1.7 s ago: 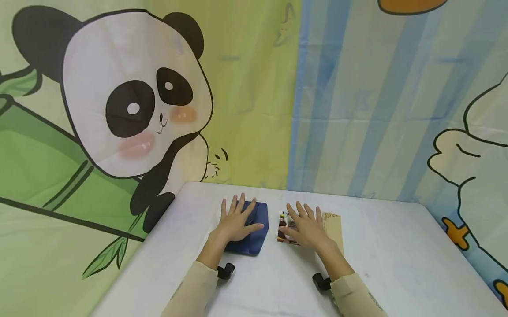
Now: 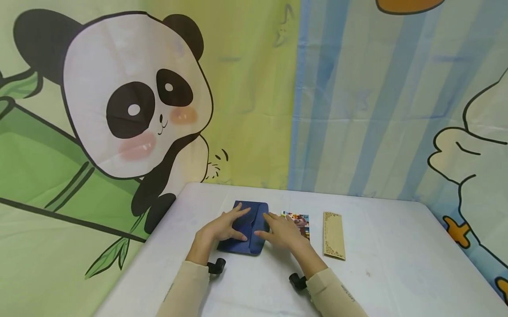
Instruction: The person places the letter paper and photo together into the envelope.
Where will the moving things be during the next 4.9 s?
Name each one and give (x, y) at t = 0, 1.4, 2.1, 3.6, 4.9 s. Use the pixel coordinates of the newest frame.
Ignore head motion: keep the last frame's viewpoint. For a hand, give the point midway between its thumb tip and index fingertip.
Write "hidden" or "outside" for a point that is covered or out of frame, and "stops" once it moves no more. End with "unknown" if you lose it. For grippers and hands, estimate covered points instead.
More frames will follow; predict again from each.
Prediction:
right hand: (258, 224) (253, 242) unknown

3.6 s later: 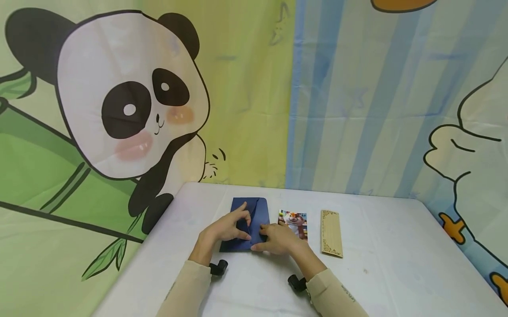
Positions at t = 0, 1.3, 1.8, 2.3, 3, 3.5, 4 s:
colorful hamster photo: (292, 226) (292, 226) (292, 226) (292, 226) (291, 226) (290, 217) (284, 211)
right hand: (254, 240) (283, 225) (287, 226) (293, 226) (294, 221) (293, 211) (288, 206)

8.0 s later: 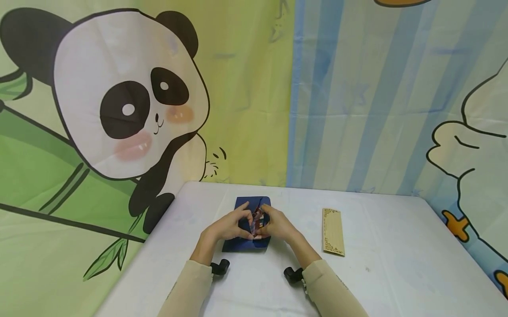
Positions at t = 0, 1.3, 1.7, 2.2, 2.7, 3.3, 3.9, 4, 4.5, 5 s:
right hand: (257, 220) (256, 221) (254, 222) (255, 223) (262, 220) (281, 213) (300, 209) (301, 209) (309, 210) (317, 215)

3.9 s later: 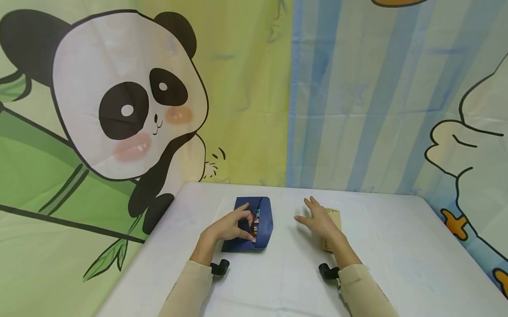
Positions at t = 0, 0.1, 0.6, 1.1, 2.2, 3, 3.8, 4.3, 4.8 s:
folded beige letter paper: (333, 232) (333, 232) (333, 232) (333, 232) (330, 230) (328, 222) (319, 213) (307, 209) (300, 209)
right hand: (299, 209) (300, 209) (308, 209) (317, 214) (323, 217) (323, 211) (320, 207) (310, 205) (303, 205)

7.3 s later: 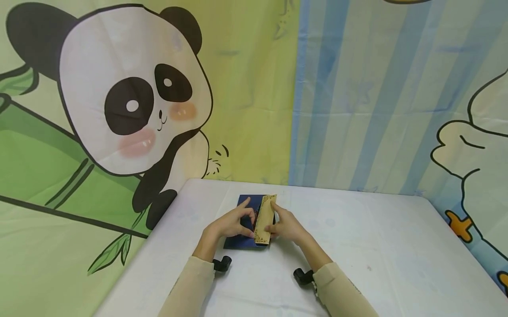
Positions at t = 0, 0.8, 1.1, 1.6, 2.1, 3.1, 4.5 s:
folded beige letter paper: (265, 220) (264, 222) (262, 222) (259, 223) (259, 222) (257, 224) (256, 225)
right hand: (266, 215) (264, 217) (262, 219) (261, 220) (259, 221) stops

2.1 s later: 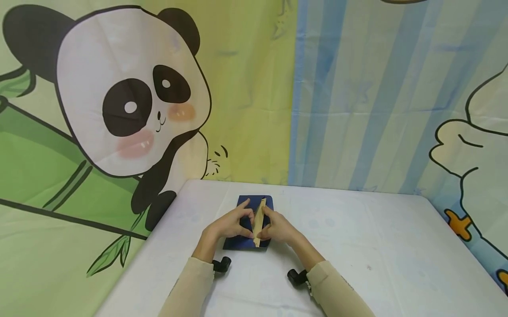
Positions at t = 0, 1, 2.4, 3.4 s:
right hand: (259, 221) (256, 222) (259, 224) (271, 223)

